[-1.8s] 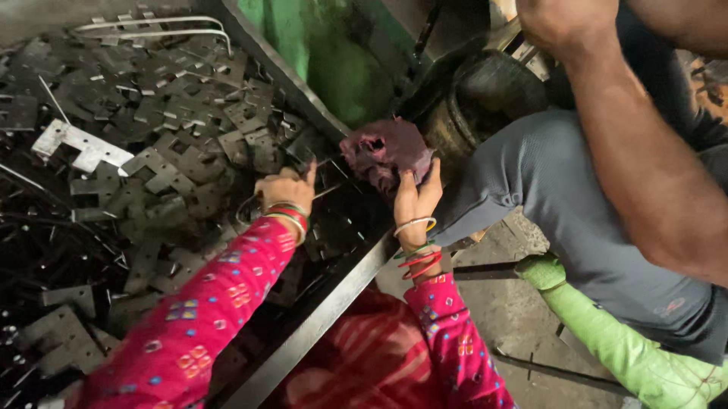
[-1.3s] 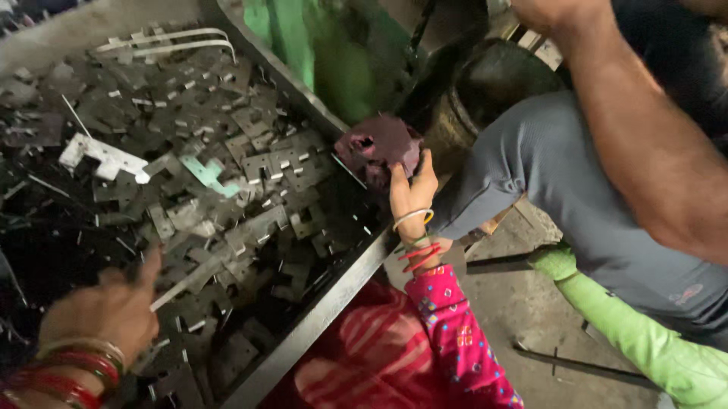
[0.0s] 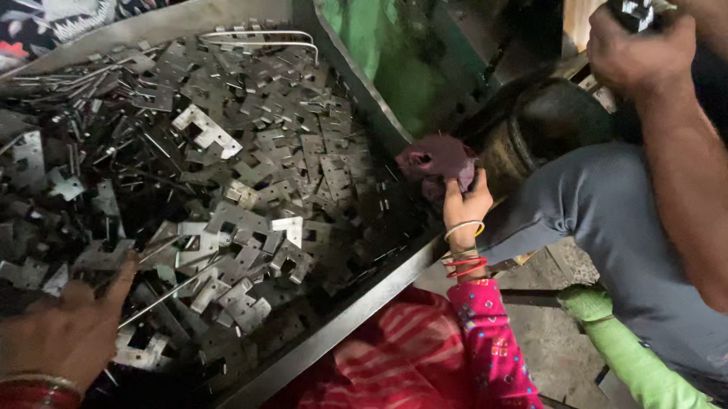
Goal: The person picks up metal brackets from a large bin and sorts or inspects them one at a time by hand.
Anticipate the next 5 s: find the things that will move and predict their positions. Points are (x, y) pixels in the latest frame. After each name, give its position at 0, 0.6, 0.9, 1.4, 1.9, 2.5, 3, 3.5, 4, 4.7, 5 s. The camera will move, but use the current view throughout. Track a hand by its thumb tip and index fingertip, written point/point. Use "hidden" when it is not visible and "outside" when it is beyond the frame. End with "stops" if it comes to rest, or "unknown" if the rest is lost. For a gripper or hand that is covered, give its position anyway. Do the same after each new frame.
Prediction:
purple rag: (437, 164) (439, 170) (411, 183) (402, 283) stops
hooked metal rod: (154, 251) (145, 262) (64, 244) (71, 288) (142, 263) hidden hidden hidden hidden hidden hidden
hooked metal rod: (168, 294) (152, 300) (87, 257) outside (88, 325) (185, 325) stops
handful of flat hinge plates: hidden hidden hidden hidden hidden hidden (212, 313) (219, 311) (176, 329) (226, 292) (211, 291)
left hand: (99, 314)/(123, 261) (137, 336)/(120, 278) (136, 326)/(108, 282) (80, 354)/(66, 341) (181, 316)/(198, 300) (108, 336)/(81, 326) (136, 326)/(142, 300) (30, 314)/(34, 300) (55, 319)/(56, 304) (181, 338)/(166, 325) outside
right hand: (452, 175)/(471, 164) (470, 197)/(490, 169) (441, 208)/(455, 185) (411, 193)/(437, 162) (233, 333)/(227, 312) (221, 309)/(222, 286) (203, 321)/(199, 301) (233, 285)/(223, 289) (190, 345)/(180, 330) (220, 283)/(212, 288) (208, 305)/(202, 282)

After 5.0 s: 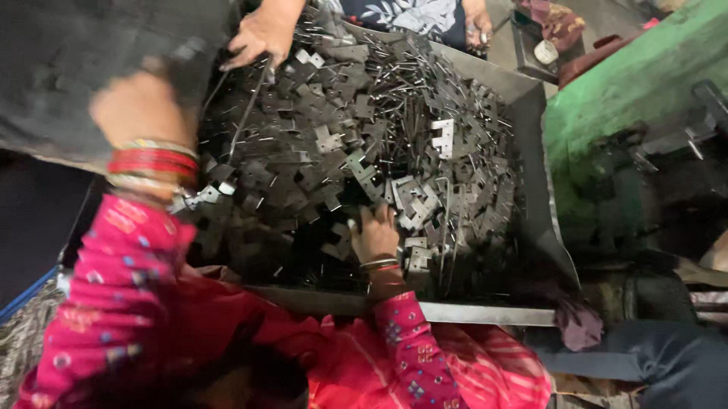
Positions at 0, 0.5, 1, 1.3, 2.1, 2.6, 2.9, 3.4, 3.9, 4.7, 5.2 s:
notched metal hinge bracket: (176, 62) (97, 74) (97, 74) (97, 74) (97, 74) (97, 74) hidden hidden hidden hidden hidden
notched metal hinge bracket: hidden hidden (321, 160) (319, 165) (330, 158) (251, 93) (243, 95) (113, 79) (113, 79) hidden hidden
notched metal hinge bracket: hidden hidden hidden hidden hidden hidden hidden hidden (283, 131) (313, 165) (230, 100)
handful of flat hinge plates: (362, 216) (378, 220) (393, 215) (343, 202) (371, 210) (373, 216) (400, 228) (425, 233) (344, 221) (394, 230) (360, 228)
left hand: (176, 112)/(160, 108) (295, 175)/(286, 163) (340, 187)/(327, 171) (325, 149)/(321, 145) (309, 175)/(301, 171) (237, 116)/(232, 98) (239, 124)/(240, 106) (248, 142)/(234, 108) (287, 146)/(281, 143) (317, 154)/(320, 149) (231, 149)/(222, 145)
right hand: (352, 223)/(363, 206) (367, 225)/(373, 214) (388, 213)/(383, 215) (339, 209)/(352, 206) (376, 207)/(372, 217) (359, 222)/(381, 216) (385, 228)/(392, 224) (453, 232)/(440, 223) (332, 229)/(339, 219) (409, 223)/(400, 213) (344, 250)/(351, 229)

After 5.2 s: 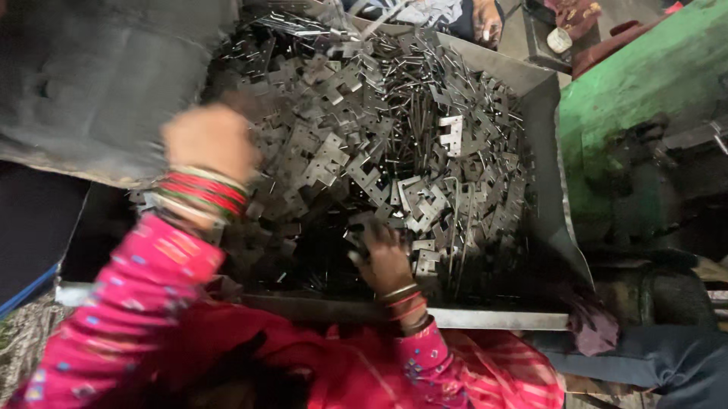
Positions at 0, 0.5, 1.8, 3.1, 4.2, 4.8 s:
notched metal hinge bracket: (233, 105) (89, 91) (89, 91) hidden hidden hidden
notched metal hinge bracket: hidden hidden (364, 171) (58, 17) (100, 86) (100, 86)
handful of flat hinge plates: (366, 231) (374, 238) (395, 247) (387, 222) (346, 249) (370, 251)
left hand: (236, 153)/(228, 149) (270, 146)/(256, 127) (356, 177)/(356, 167) (61, 35)/(51, 48) (319, 198)/(324, 179) (304, 155)/(316, 136)
right hand: (351, 252)/(357, 232) (372, 257)/(378, 237) (414, 240)/(400, 232) (367, 240)/(387, 219) (333, 262)/(341, 257) (353, 258)/(359, 248)

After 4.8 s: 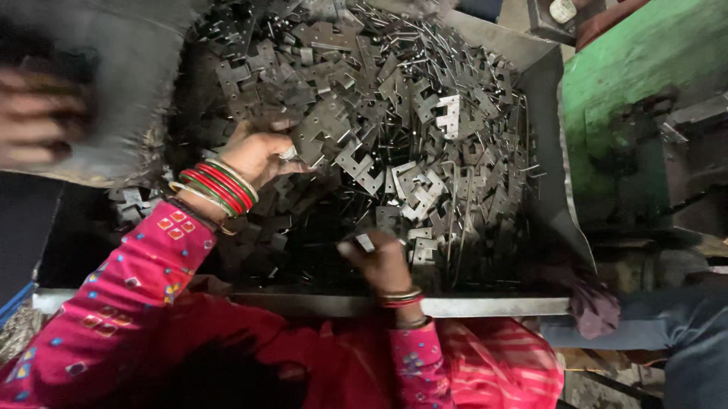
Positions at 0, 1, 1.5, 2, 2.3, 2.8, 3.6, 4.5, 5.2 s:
notched metal hinge bracket: (318, 134) (47, 50) (42, 84) (42, 84) (42, 84) (42, 84) hidden hidden hidden
notched metal hinge bracket: hidden hidden hidden (268, 100) (320, 140) (309, 155) (35, 45) (49, 80) (49, 80)
notched metal hinge bracket: hidden hidden hidden hidden hidden hidden hidden (260, 104) (320, 122)
handful of flat hinge plates: (364, 240) (387, 222) (395, 236) (380, 238) (313, 237) (395, 231) (386, 244) (333, 237) (391, 236)
left hand: (291, 143)/(303, 124) (53, 63)/(44, 85) (298, 163)/(297, 156) (281, 119)/(271, 119) (307, 141)/(292, 123) (315, 146)/(323, 138) (55, 52)/(53, 80) (278, 133)/(255, 118) (316, 127)/(325, 116)
right hand: (347, 248)/(353, 238) (372, 231)/(399, 228) (409, 233)/(398, 222) (389, 236)/(380, 228) (314, 255)/(315, 238) (419, 218)/(402, 210) (362, 268)/(388, 236) (320, 247)/(334, 238) (414, 223)/(400, 216)

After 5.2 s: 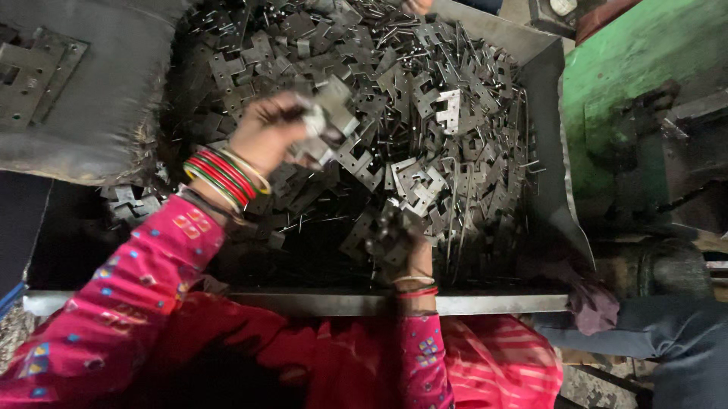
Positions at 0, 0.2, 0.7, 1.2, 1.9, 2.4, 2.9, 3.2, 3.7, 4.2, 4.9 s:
notched metal hinge bracket: (325, 120) (365, 205) (180, 59) (26, 70) (26, 70) (26, 70) (26, 70) hidden hidden hidden hidden
notched metal hinge bracket: hidden hidden hidden hidden (259, 99) (328, 162) (333, 175) (338, 188) (16, 41) (21, 75) (21, 75)
handful of flat hinge plates: (390, 231) (385, 232) (359, 237) (359, 232) (328, 225) (330, 214) (393, 226) (363, 216) (358, 168) (413, 194) (349, 208)
left hand: (315, 121)/(325, 109) (360, 217)/(361, 189) (188, 120)/(174, 110) (226, 137)/(207, 112) (285, 150)/(263, 141) (316, 151)/(314, 139) (338, 168)/(334, 162) (338, 214)/(339, 191) (31, 65)/(21, 69) (294, 177)/(294, 176) (312, 154)/(294, 113)
right hand: (413, 218)/(399, 211) (402, 215)/(379, 208) (342, 264)/(360, 235) (378, 228)/(384, 212) (320, 234)/(329, 218) (334, 232)/(335, 216) (406, 222)/(394, 209) (366, 211)/(363, 195) (346, 181)/(356, 159) (428, 199)/(422, 173) (353, 231)/(350, 211)

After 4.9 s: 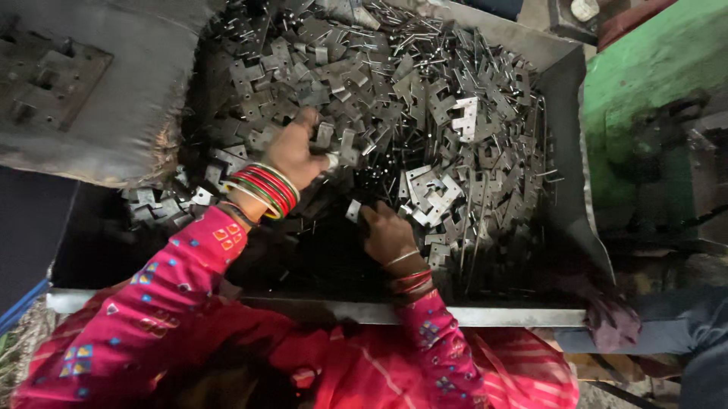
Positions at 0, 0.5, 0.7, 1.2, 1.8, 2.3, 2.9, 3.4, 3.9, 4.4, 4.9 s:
notched metal hinge bracket: (334, 145) (340, 148) (352, 156) (305, 145) (53, 66) (53, 66) (53, 66) (53, 66) hidden hidden hidden
notched metal hinge bracket: hidden hidden hidden hidden hidden hidden (321, 175) (332, 173) (336, 177) (349, 178) (296, 128)
handful of flat hinge plates: (364, 211) (413, 202) (423, 223) (402, 214) (423, 209) (433, 219) (403, 210) (392, 194) (387, 194) (426, 204) (425, 194)
left hand: (331, 158)/(315, 118) (338, 137)/(341, 129) (346, 147)/(351, 143) (301, 170)/(295, 159) (216, 111)/(182, 84) (301, 157)/(303, 141) (318, 132)/(320, 147) (334, 170)/(332, 154) (338, 178)/(333, 164) (357, 176)/(353, 168) (292, 164)/(296, 129)
right hand: (368, 234)/(365, 215) (396, 205)/(396, 196) (439, 210)/(435, 200) (391, 221)/(395, 210) (408, 221)/(421, 208) (474, 213)/(441, 195) (434, 188)/(392, 184) (377, 206)/(393, 188) (379, 204)/(388, 192) (442, 193)/(428, 189) (407, 198)/(438, 183)

